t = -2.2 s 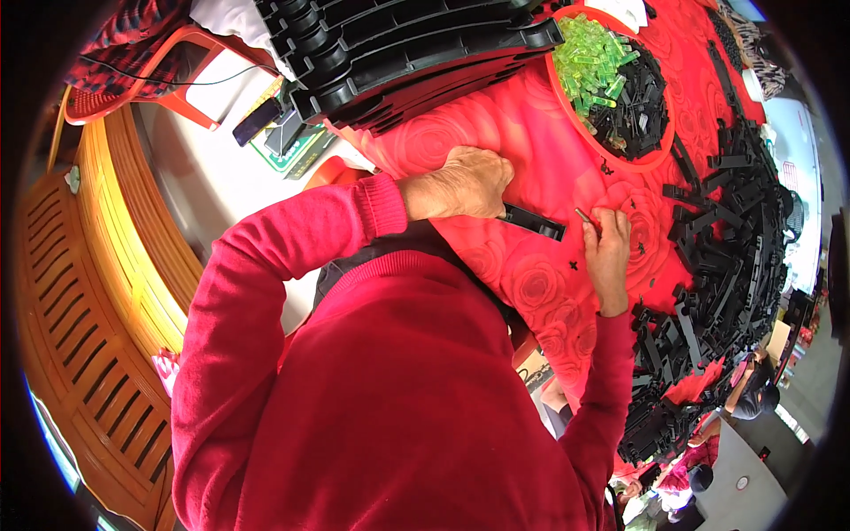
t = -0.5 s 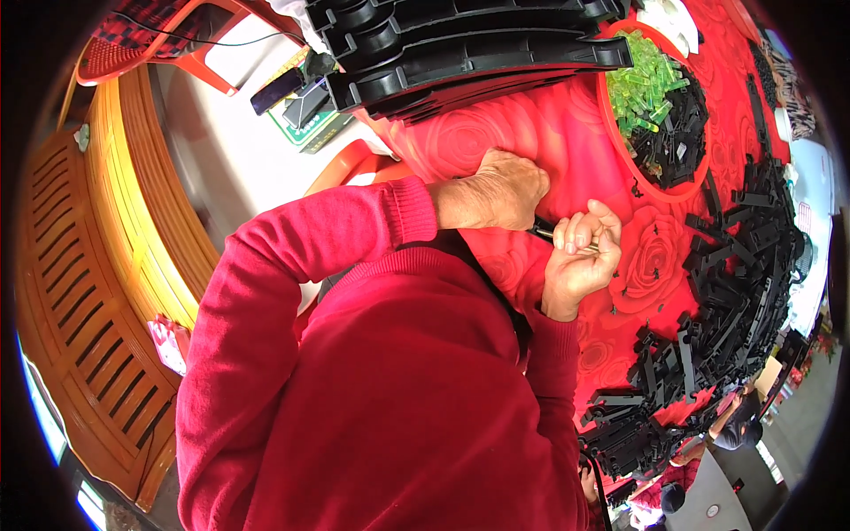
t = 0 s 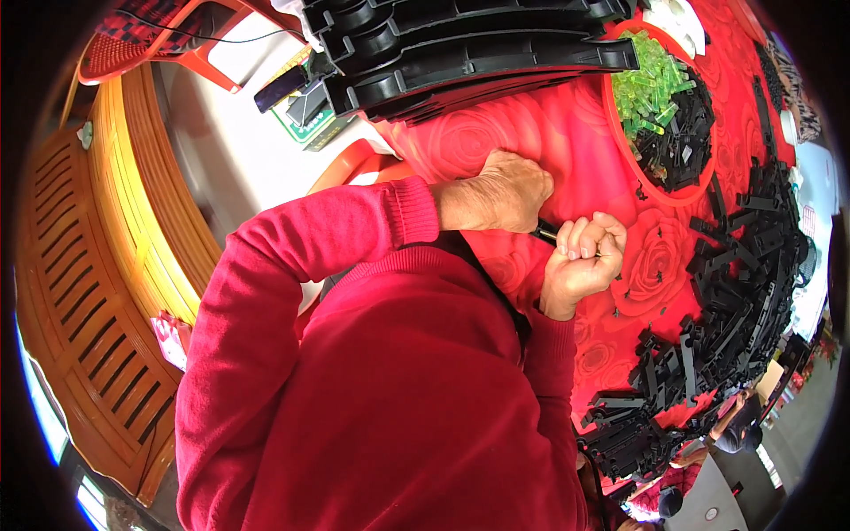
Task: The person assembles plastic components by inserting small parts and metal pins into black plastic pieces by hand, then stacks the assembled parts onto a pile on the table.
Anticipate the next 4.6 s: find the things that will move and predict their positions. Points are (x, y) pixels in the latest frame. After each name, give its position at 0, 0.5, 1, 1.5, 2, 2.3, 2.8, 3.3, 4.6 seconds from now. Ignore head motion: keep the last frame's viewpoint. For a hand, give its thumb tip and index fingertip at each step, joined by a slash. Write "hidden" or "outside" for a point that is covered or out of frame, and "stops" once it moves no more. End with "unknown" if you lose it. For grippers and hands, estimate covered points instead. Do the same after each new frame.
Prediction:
thin metal pin tool: (549, 235) (544, 233) (545, 233) (546, 233) (542, 233) (551, 240) (544, 239) hidden (632, 270)
long black plastic piece: (543, 230) (539, 228) (539, 221) (542, 222) (539, 222) (545, 222) (540, 220) (533, 220) (512, 221)
left hand: (522, 223)/(516, 203) (515, 222)/(510, 203) (526, 221)/(516, 196) (526, 223)/(518, 197) (526, 219)/(518, 196) (528, 220)/(518, 197) (528, 225)/(518, 197) (509, 213)/(511, 197) (471, 231)/(488, 212)
right hand: (609, 235)/(603, 219) (599, 230)/(590, 219) (598, 219)/(588, 210) (599, 219)/(593, 208) (588, 212)/(579, 199) (603, 233)/(595, 222) (598, 223)/(588, 213) (666, 267)/(653, 250) (541, 244)/(553, 222)

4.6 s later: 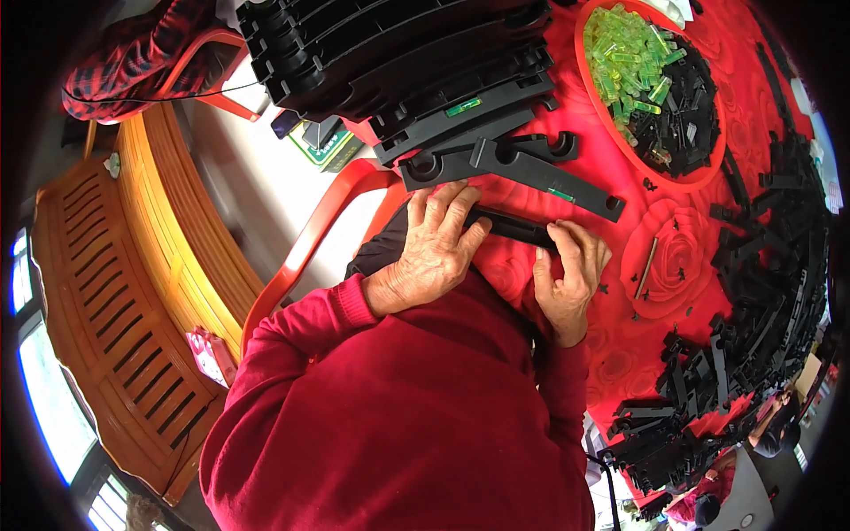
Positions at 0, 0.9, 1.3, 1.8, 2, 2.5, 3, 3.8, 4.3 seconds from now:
thin metal pin tool: (645, 268) (645, 268) (650, 253) (663, 253) (666, 277) hidden hidden (607, 304) (564, 280)
long black plastic piece: (510, 227) (516, 230) (524, 235) (546, 247) (553, 236) (568, 227) (530, 286) (535, 255) (533, 245)
left hand: (470, 240)/(484, 220) (466, 244)/(495, 234) (466, 244)/(489, 236) (487, 252)/(487, 246) (491, 251)/(488, 248) (514, 270)/(511, 258) (498, 283)/(563, 301) (498, 270)/(509, 239) (488, 268)/(512, 250)
right hand: (544, 249)/(553, 224) (544, 247)/(553, 223) (638, 261)/(649, 250) (657, 261)/(665, 255) (668, 273)/(672, 265) (572, 247)/(576, 246) (542, 260)/(536, 252) (675, 300)/(672, 282) (634, 272)/(636, 254)

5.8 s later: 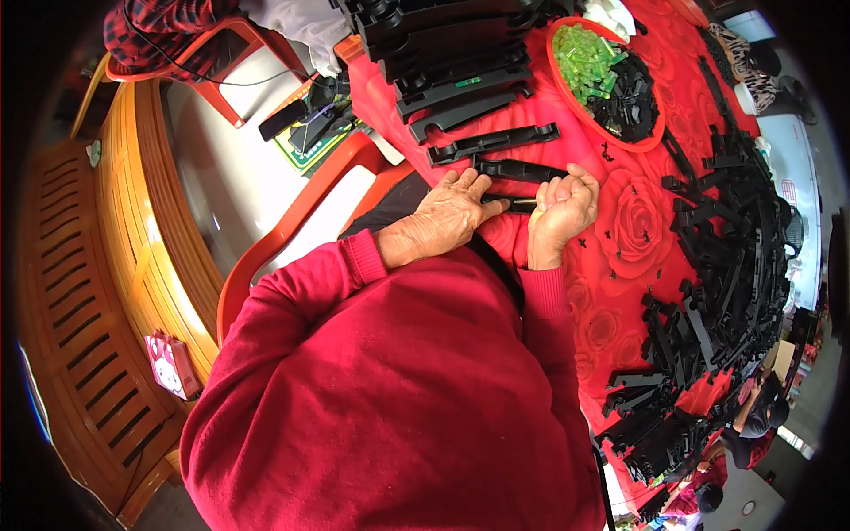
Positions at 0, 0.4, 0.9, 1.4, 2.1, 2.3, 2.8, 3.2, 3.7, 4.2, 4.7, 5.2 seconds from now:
thin metal pin tool: (527, 202) (567, 215) (604, 257) hidden hidden hidden hidden hidden hidden (621, 248) stops
long black plastic piece: (510, 203) (517, 201) (465, 70) (467, 116) (467, 116) hidden hidden hidden hidden hidden hidden hidden
long black plastic piece: (523, 171) (523, 171) (523, 171) (539, 176) (517, 161) (501, 120) (474, 79) (472, 71) (475, 79) hidden hidden hidden
long black plastic piece: (493, 142) (493, 142) (493, 142) (493, 142) (506, 141) (492, 99) (474, 67) (470, 60) (471, 65) hidden hidden hidden
left hand: (474, 216)/(505, 202) (480, 211)/(499, 199) (452, 96)/(459, 71) (508, 189)/(515, 157) (478, 186)/(477, 154) (468, 155)/(463, 122) (463, 134)/(462, 87) (464, 134)/(459, 69) (469, 142)/(469, 74) (498, 202)/(517, 158) (477, 237)/(478, 216) (479, 216)/(479, 202)
right hand: (575, 177)/(573, 166) (621, 199)/(624, 186) (641, 237)/(641, 227) (627, 226)/(636, 225) (620, 228)/(627, 222) (620, 230)/(626, 224) (621, 230)/(626, 223) (623, 238)/(631, 229) (623, 237)/(630, 232) (649, 242)/(658, 239) (687, 201)/(703, 225) (695, 246)/(701, 235)

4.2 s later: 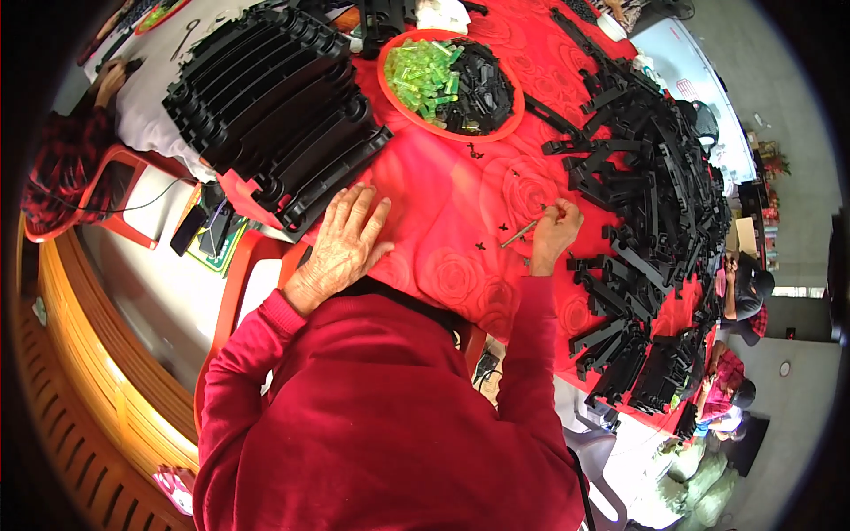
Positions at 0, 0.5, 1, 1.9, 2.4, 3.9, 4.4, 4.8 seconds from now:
long black plastic piece: hidden (597, 151) (602, 160) (398, 200) (405, 204) (415, 233) stops
bunch of black plastic pieces: (332, 170) (332, 170) (332, 170) (332, 170) (332, 170) (341, 184) (349, 176) (357, 193)
left hand: (385, 244)/(384, 199) (381, 283)/(374, 263) (374, 264)/(369, 252) (369, 248)/(365, 228) (373, 230)/(370, 204) (351, 229)/(294, 195) (359, 224)/(319, 181) (370, 240)/(338, 193)
right hand: (551, 209)/(559, 201) (576, 151)/(602, 166) (597, 192)/(599, 179) (449, 187)/(448, 163) (435, 216)/(429, 188) (369, 164)/(366, 161) (373, 177)/(379, 176) (375, 185)/(370, 180)

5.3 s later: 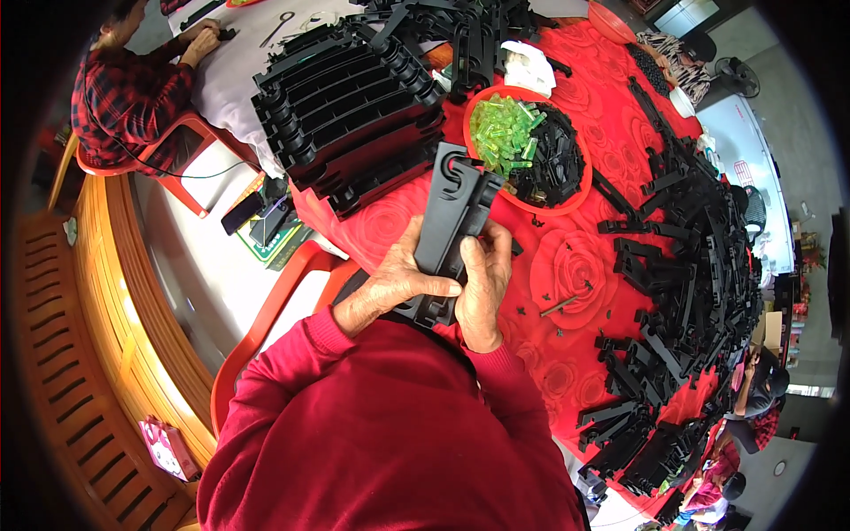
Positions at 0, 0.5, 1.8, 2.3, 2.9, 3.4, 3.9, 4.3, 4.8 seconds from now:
long black plastic piece: (513, 247) (513, 247) (513, 247) (513, 247) (513, 247) (513, 247) (484, 275) (452, 258) (448, 244)
bunch of black plastic pieces: (449, 232) (462, 224) (263, 25) (306, 53) stops
left hand: (460, 286)/(447, 220) (470, 290)/(468, 213) (275, 39)/(282, 33) (319, 73)/(303, 45) (316, 49)/(299, 44) (271, 32)/(275, 0) (461, 312)/(466, 266) (434, 274)/(438, 250) (429, 252)/(428, 231)
right hand: (466, 237)/(476, 219) (479, 246)/(489, 207) (534, 271)/(522, 260) (466, 266)/(462, 258) (465, 280)/(459, 271) (491, 280)/(486, 277) (541, 294)/(539, 291) (529, 285)/(524, 284) (527, 284)/(523, 282)

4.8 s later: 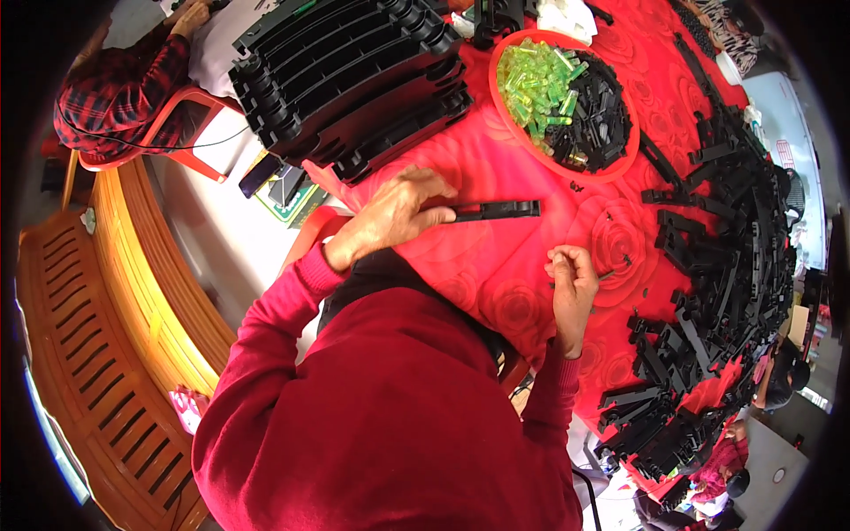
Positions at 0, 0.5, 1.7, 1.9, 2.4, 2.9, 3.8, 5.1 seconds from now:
left hand: (450, 219)/(449, 194) (440, 234)/(439, 201) stops
right hand: (560, 255)/(556, 253) (579, 162)/(579, 153) (609, 114)/(617, 110) (605, 102)/(620, 90) (615, 119)/(617, 106) (602, 159)/(603, 152) (630, 158)/(634, 150) (601, 166)/(598, 158)

